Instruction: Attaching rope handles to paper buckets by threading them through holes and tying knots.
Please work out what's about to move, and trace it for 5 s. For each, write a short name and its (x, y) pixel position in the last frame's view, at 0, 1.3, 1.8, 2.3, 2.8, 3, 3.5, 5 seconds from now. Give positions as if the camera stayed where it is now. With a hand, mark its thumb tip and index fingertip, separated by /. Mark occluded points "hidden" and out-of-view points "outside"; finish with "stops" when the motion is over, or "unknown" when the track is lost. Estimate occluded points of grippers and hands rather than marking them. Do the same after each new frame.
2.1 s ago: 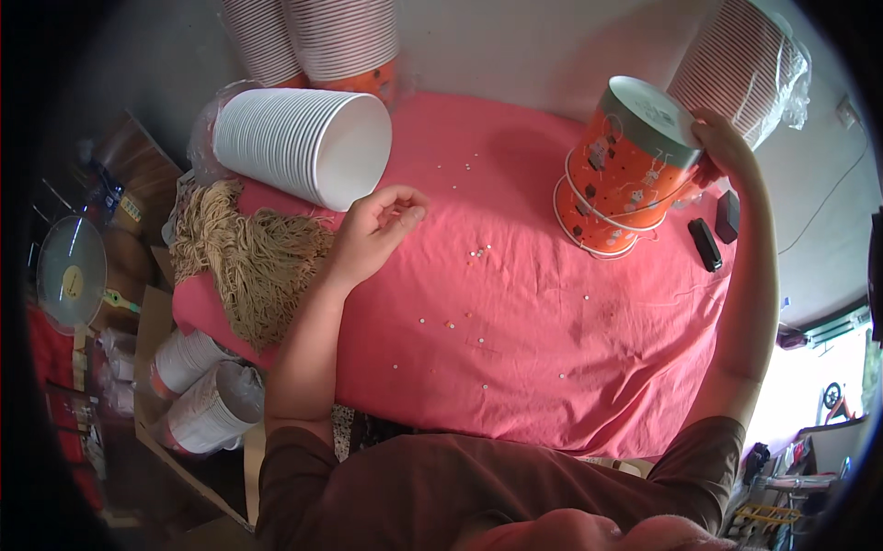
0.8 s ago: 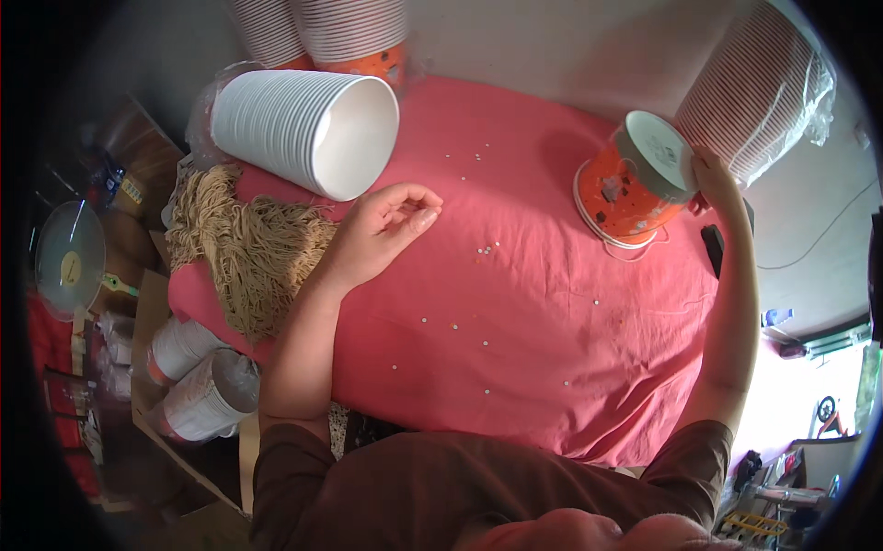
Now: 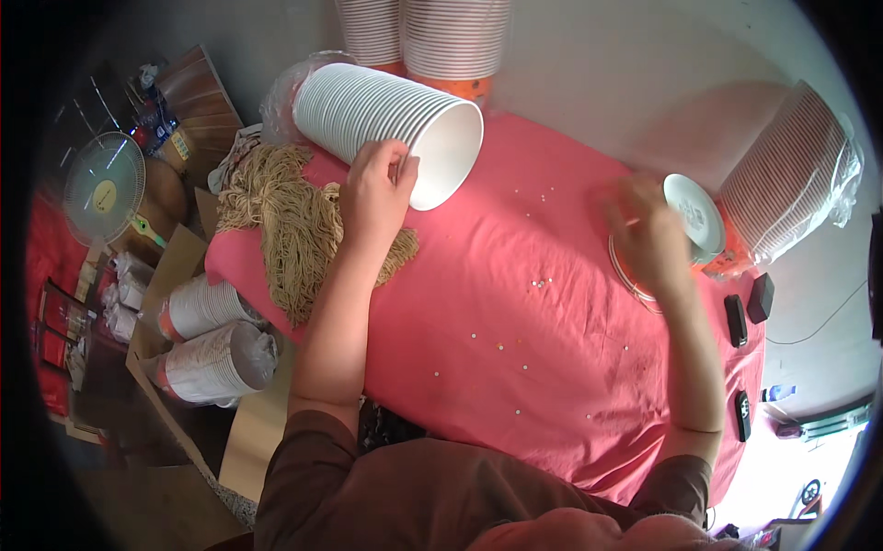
orange paper bucket with green base: (443, 154) (452, 156) (469, 163) (493, 188) (535, 208) (554, 227) (550, 230) (556, 223)
left hand: (414, 160)/(402, 152) (425, 190)/(423, 127) (479, 225)/(481, 163) (489, 206)/(468, 150) (536, 255)/(490, 164) (520, 252)/(495, 180) (325, 215)/(322, 207) (505, 253)/(506, 246)
right hand: (604, 206)/(611, 190) (438, 264)/(436, 219) (501, 179)/(489, 167) (526, 183)/(517, 179) (540, 208)/(545, 194) (536, 229)/(546, 217) (503, 280)/(520, 262) (513, 280)/(516, 247)

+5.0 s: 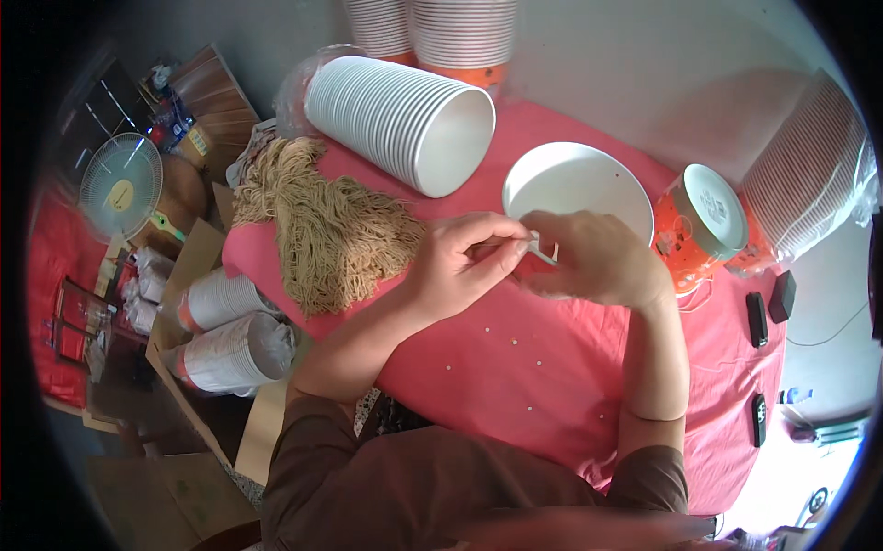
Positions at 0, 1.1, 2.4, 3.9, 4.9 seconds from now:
strand of tan rope: (531, 240) (531, 252) (568, 254) (566, 253) (535, 227)
left hand: (521, 245)/(521, 238) (527, 260)/(517, 258) (496, 246)/(518, 235) (508, 226)/(515, 220) (501, 232)/(514, 231)
right hand: (529, 274)/(534, 239) (549, 246)/(546, 248) (631, 221)/(618, 211) (583, 250)/(573, 242) (537, 225)/(528, 211)

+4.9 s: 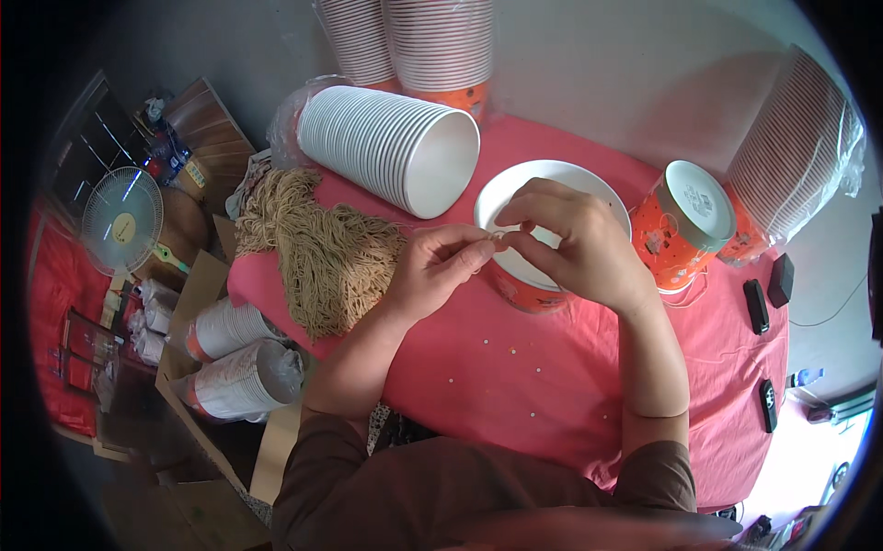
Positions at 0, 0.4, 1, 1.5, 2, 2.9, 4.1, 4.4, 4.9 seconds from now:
strand of tan rope: (516, 240) (524, 257) (536, 275) (527, 281) (524, 290) (525, 301) (513, 275) stops
left hand: (485, 247)/(499, 245) (487, 244)/(496, 240) (486, 243)/(493, 243) (488, 247)/(497, 239) (495, 250)/(493, 244) (472, 234)/(477, 232) (471, 235)/(483, 225) (477, 236)/(485, 227) (477, 239)/(484, 234)
right hand: (517, 238)/(507, 225) (523, 229)/(523, 220) (520, 237)/(519, 227) (514, 240)/(515, 230) (513, 240)/(513, 238) (483, 259)/(493, 234) (503, 236)/(492, 225) stops

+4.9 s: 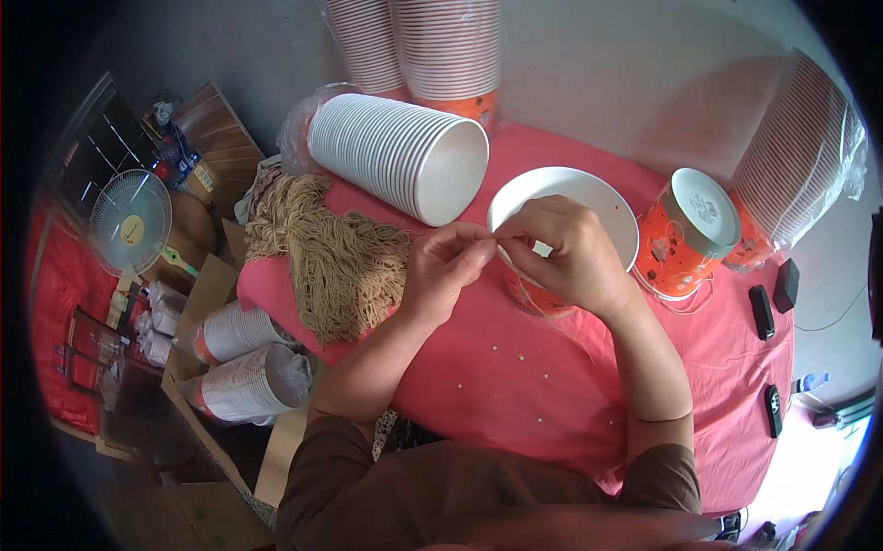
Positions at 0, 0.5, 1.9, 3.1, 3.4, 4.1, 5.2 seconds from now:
strand of tan rope: (524, 287) (523, 290) (524, 275) (539, 251) (580, 176) (595, 190) (598, 195)
left hand: (486, 247)/(493, 242) (488, 244)/(488, 242) (488, 245)/(492, 245) (486, 237)/(480, 231) (490, 241)/(486, 236) (512, 256)/(508, 241) (481, 241)/(496, 248)
right hand: (515, 241)/(511, 232) (520, 245)/(509, 236) (532, 236)/(537, 227) (544, 236)/(543, 214) (592, 184)/(598, 180) (604, 187)/(610, 163) (636, 155)/(637, 133)

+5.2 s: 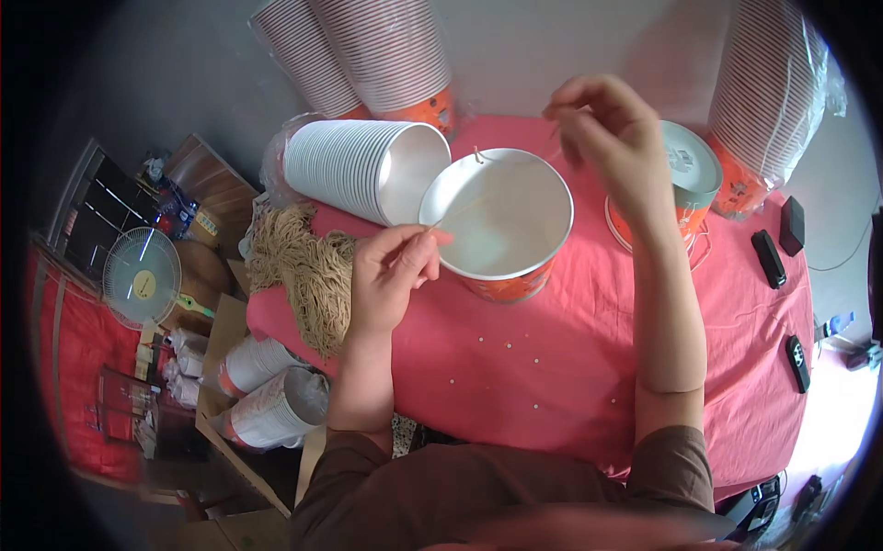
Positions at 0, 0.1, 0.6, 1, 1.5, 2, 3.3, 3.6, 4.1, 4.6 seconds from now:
orange paper bucket with green base: (498, 225) (495, 224) (495, 224) (493, 219) (512, 182) (516, 177) (518, 211) (516, 210) stops
strand of tan rope: (535, 168) (529, 188) (478, 196) (482, 237) (523, 168) (518, 169) (540, 181) (537, 180) (539, 181) (492, 231)
left hand: (428, 238)/(449, 242) (434, 245)/(448, 245) (457, 257)/(462, 257) (503, 286)/(495, 262) (474, 263)/(474, 251) (468, 271)/(476, 258) (464, 245)/(462, 217) (470, 257)/(459, 255) (445, 241)/(447, 238) (426, 228)/(436, 217)
right hand: (567, 117)/(564, 95) (558, 132)/(561, 101) (480, 262)/(478, 248) (521, 216)/(520, 213) (532, 238)/(529, 239) (524, 250)/(527, 252) (506, 258)/(515, 258) (505, 260)/(500, 253) (509, 246)/(500, 241) (513, 220)/(511, 220)

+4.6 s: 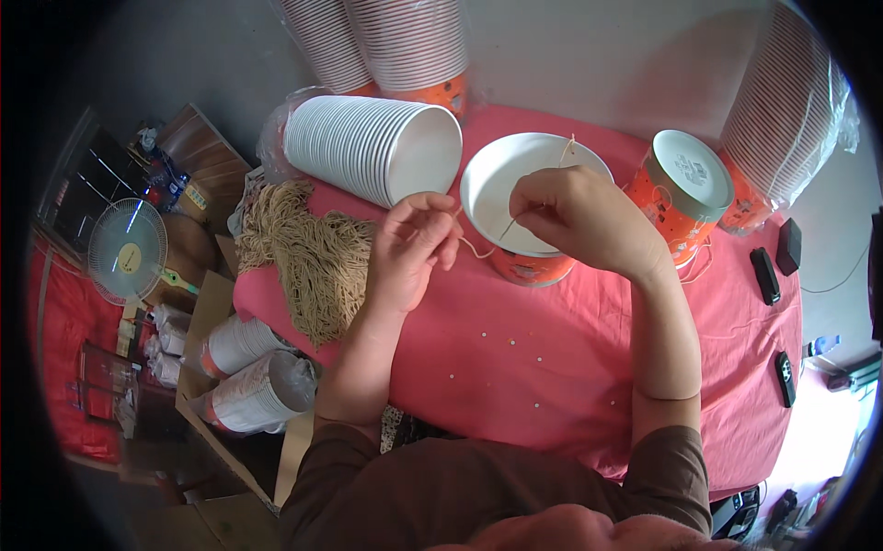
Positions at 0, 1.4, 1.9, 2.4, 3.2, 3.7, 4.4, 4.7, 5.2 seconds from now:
strand of tan rope: (510, 225) (490, 230) (496, 226) (488, 236) (487, 243) (484, 238) (476, 224) (486, 218) (479, 227)
left hand: (441, 216)/(452, 205) (468, 228)/(480, 226) (470, 236)/(478, 235) (474, 242)/(482, 234) (480, 244)/(476, 238) (478, 240)/(477, 234) (456, 224)/(463, 228) (449, 225)/(460, 225) (460, 233)/(467, 224)
right hand: (532, 215)/(531, 215) (506, 220)/(503, 213) (521, 212)/(519, 209) (499, 230)/(498, 224) (498, 234)/(505, 240) (494, 235)/(511, 241) (483, 233)/(472, 220) (484, 231)/(473, 216) (486, 225)/(478, 211)

